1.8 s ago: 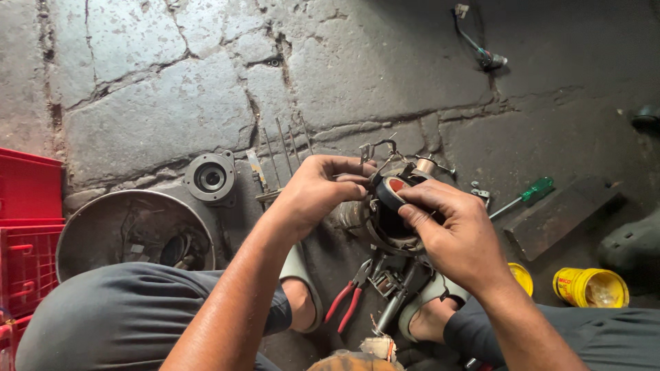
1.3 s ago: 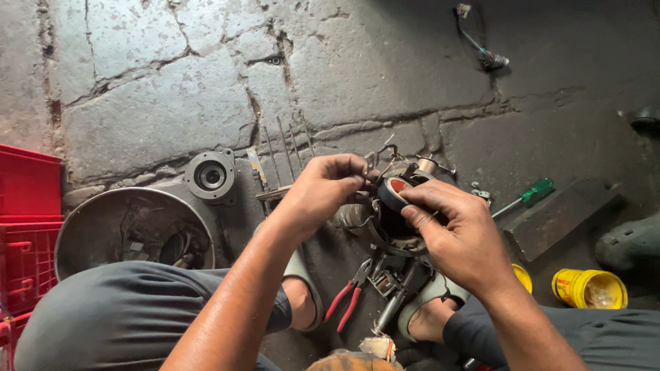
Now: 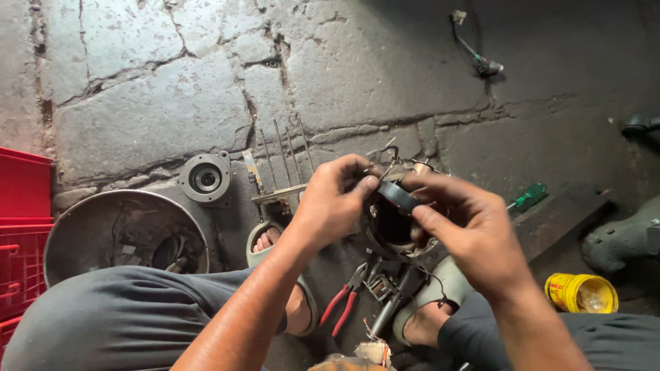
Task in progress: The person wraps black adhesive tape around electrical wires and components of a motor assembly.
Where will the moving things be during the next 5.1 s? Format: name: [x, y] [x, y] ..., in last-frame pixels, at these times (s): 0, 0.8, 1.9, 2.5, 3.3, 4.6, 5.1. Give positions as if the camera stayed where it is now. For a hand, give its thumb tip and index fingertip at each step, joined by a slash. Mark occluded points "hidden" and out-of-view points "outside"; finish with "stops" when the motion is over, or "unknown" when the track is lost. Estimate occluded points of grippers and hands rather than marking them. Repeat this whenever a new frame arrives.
roll of black adhesive tape: [398, 197] [382, 162] [377, 164] [373, 168] [373, 179] [376, 183] [380, 189]
motor wires with connector: [384, 165] [399, 166] [391, 169] [368, 150] [362, 157] [364, 163] [372, 169]
left hand: [374, 179]/[375, 169] [366, 172]/[352, 143] [360, 168]/[370, 152] [375, 188]/[373, 152] [376, 202]/[372, 159] [373, 203]/[375, 163] [375, 206]/[381, 169]
right hand: [418, 212]/[407, 178] [417, 182]/[421, 151] [390, 187]/[394, 124] [434, 194]/[440, 160] outside outside [401, 233]/[405, 207]

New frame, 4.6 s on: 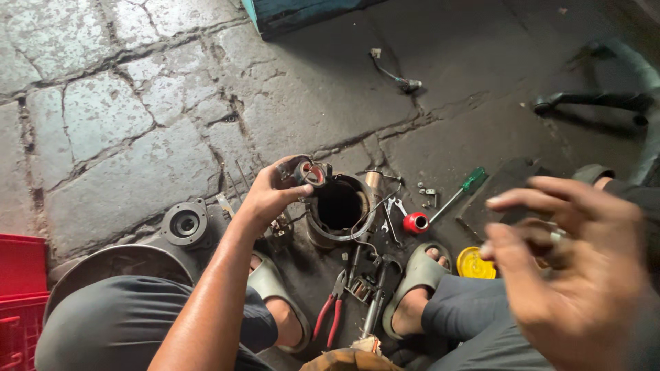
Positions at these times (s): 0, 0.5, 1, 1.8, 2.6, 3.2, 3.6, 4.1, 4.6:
roll of black adhesive tape: [310, 174] [313, 177] [315, 172] [322, 171] [326, 163] [288, 151] [313, 159] [312, 160] [307, 164]
motor wires with connector: [297, 160] [303, 162] [303, 158] [300, 146] [304, 152] [283, 145] [299, 154] [306, 143] [324, 162]
left hand: [310, 190]/[308, 159] [311, 189]/[312, 162] [312, 184]/[315, 163] [310, 171]/[310, 170] [310, 174]/[309, 170] [305, 167]/[312, 178] [299, 153]/[307, 179] [303, 156]/[305, 176] [315, 164]/[311, 162]
right hand: [496, 229]/[538, 188] [331, 204]/[330, 182] [321, 186]/[321, 183] [330, 172]/[331, 169] [341, 149]/[329, 155] [294, 148]/[287, 138] [332, 149]/[329, 135] [320, 171]/[319, 134] [322, 181]/[334, 158]

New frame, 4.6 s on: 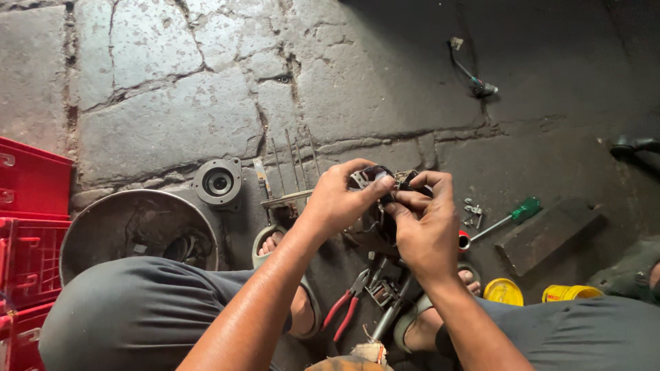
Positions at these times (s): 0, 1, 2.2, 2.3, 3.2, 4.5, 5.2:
roll of black adhesive tape: [378, 177] [400, 196] [449, 237] [443, 233] [437, 244] hidden [404, 281]
motor wires with connector: [397, 180] [374, 164] [371, 159] [370, 160] stops
left hand: [388, 182]/[380, 173] [381, 185]/[378, 188] [382, 182]/[379, 191] [382, 182]/[379, 191] [400, 202]/[412, 211] [395, 192]/[405, 213] [396, 185]/[402, 202]
right hand: [391, 201]/[413, 181] [398, 203]/[412, 185] [452, 238]/[443, 242] [450, 226]/[440, 236] [429, 232]/[433, 235] [511, 234]/[515, 236] [416, 241]/[418, 247]

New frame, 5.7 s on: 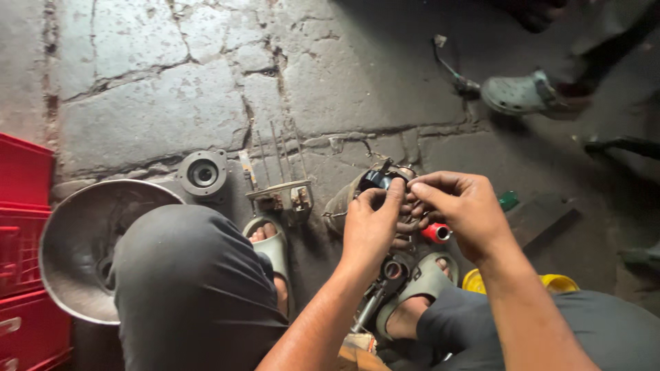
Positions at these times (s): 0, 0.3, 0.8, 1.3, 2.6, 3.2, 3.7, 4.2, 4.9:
motor wires with connector: [359, 140] [359, 140] [359, 140] [359, 140] [360, 139] [361, 140] [367, 140] [364, 141] [374, 119]
left hand: [399, 179]/[402, 195] [400, 179]/[405, 198] [400, 180]/[409, 202] [409, 209]/[395, 218] [363, 155]/[368, 163] [364, 155]/[367, 161] [362, 166]/[367, 155] [365, 156]/[367, 163] [366, 154]/[353, 152]
right hand: [416, 185]/[408, 182] [413, 189]/[406, 193] [408, 179]/[405, 187] [413, 183]/[412, 190] [404, 153]/[390, 159] [383, 160]/[378, 168] [391, 146]/[391, 161] [390, 109]/[386, 122] [378, 129]/[376, 133]

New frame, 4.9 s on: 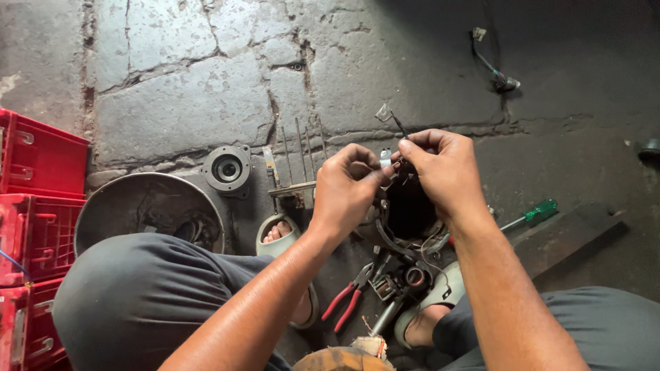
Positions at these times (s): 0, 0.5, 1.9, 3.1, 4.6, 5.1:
motor wires with connector: [400, 132] [399, 137] [399, 150] [403, 138] [397, 157] [399, 153]
left hand: [386, 168]/[373, 165] [389, 165]/[387, 162] [386, 172]/[397, 171] [392, 167]/[392, 162] [391, 178]/[398, 183] [401, 181]/[401, 182]
right hand: [402, 143]/[399, 146] [402, 145]/[401, 146] [422, 163]/[414, 172] [408, 150]/[407, 148] [417, 192]/[415, 201] [417, 154]/[412, 162]

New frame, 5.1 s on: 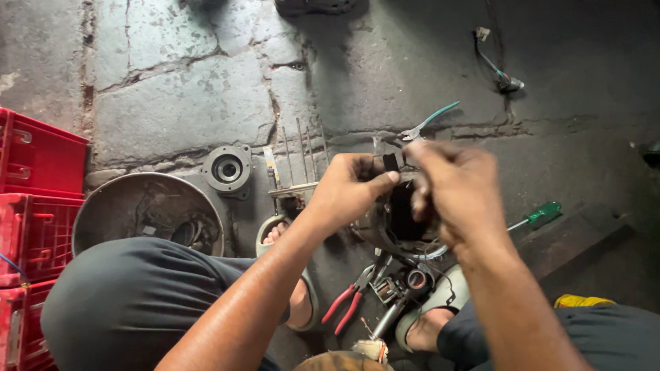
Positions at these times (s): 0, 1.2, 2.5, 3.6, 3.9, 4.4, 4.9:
left hand: [396, 179]/[396, 179] [391, 169]/[390, 172] [393, 187]/[392, 180] [390, 167]/[384, 159] [389, 168]/[389, 159] [389, 168]/[393, 175] [393, 191]/[397, 183]
right hand: [414, 151]/[408, 159] [401, 152]/[400, 151] [413, 170]/[414, 182] [403, 152]/[397, 152] [403, 154]/[400, 151] [401, 156]/[396, 152] [405, 162]/[396, 161]

